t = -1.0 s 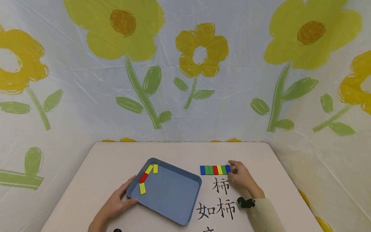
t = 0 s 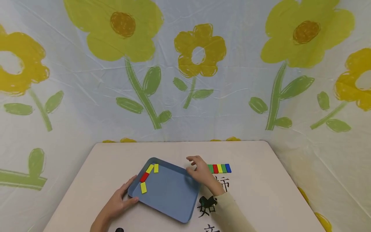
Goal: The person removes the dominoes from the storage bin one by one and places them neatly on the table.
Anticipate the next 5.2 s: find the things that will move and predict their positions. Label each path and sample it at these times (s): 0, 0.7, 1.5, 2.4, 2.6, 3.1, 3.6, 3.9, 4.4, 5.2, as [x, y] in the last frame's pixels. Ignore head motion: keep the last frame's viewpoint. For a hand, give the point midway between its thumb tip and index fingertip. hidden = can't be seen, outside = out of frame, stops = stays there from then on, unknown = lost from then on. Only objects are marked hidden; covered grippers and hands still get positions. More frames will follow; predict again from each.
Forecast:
yellow domino: [144, 188] [144, 188] [144, 188] [143, 188] [144, 188] [143, 189] [144, 190] [145, 188] [145, 189] [155, 182]
right hand: [187, 164] [164, 173] [148, 186] [143, 189] [143, 190] [142, 191] [144, 192] [145, 191] [145, 192] [154, 184]

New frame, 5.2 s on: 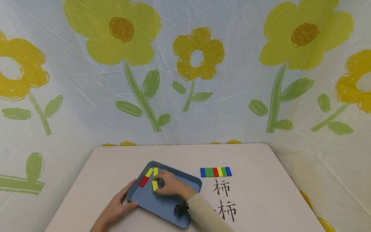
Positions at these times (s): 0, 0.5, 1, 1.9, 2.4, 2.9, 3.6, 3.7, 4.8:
yellow domino: [155, 186] [164, 181] [182, 173] [220, 169] [231, 169] [233, 170] stops
right hand: [153, 188] [163, 183] [182, 175] [220, 170] [232, 170] stops

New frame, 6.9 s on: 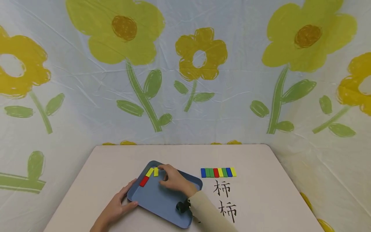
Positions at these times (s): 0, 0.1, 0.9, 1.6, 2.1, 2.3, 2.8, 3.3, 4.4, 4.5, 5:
yellow domino: [156, 172] [156, 172] [154, 176] [154, 176] [154, 177] [154, 177] [156, 178] [169, 175] [238, 170] stops
right hand: [158, 176] [156, 176] [154, 179] [154, 178] [153, 178] [153, 178] [155, 179] [169, 176] [238, 173] stops

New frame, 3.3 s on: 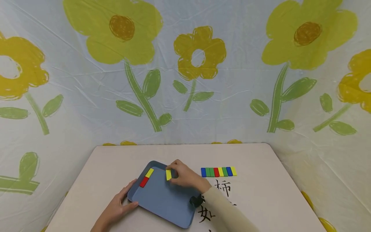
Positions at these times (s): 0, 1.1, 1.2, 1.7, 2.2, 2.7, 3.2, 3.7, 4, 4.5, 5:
yellow domino: [169, 175] [238, 169] stops
red domino: [144, 182] [144, 182] [144, 182] [144, 182] [144, 182] [144, 182] [144, 182] [144, 182] [144, 182] [143, 185] [149, 188]
right hand: [169, 176] [239, 172] [239, 172] [239, 173] [239, 173] [238, 173] [223, 161] [168, 167] [152, 177] [141, 189] [148, 192]

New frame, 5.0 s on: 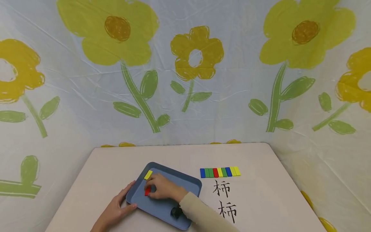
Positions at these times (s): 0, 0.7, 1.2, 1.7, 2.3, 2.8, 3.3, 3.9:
red domino: [148, 190] [148, 189] [170, 171] [225, 165] [242, 170] [241, 170] [241, 170] hidden
right hand: [146, 194] [147, 192] [169, 174] [224, 166] [241, 173] [241, 174] [241, 173] [212, 161]

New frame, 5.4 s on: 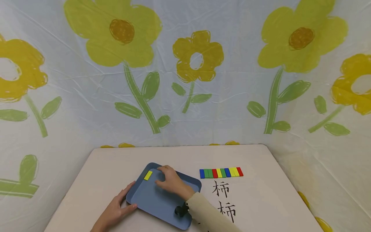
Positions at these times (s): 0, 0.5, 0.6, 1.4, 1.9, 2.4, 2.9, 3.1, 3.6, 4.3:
yellow domino: [148, 175] [148, 175] [148, 175] [148, 176] [159, 176] [201, 167] [236, 166] [244, 169] stops
right hand: [156, 176] [150, 177] [149, 177] [148, 177] [159, 176] [201, 167] [238, 166] [244, 169] stops

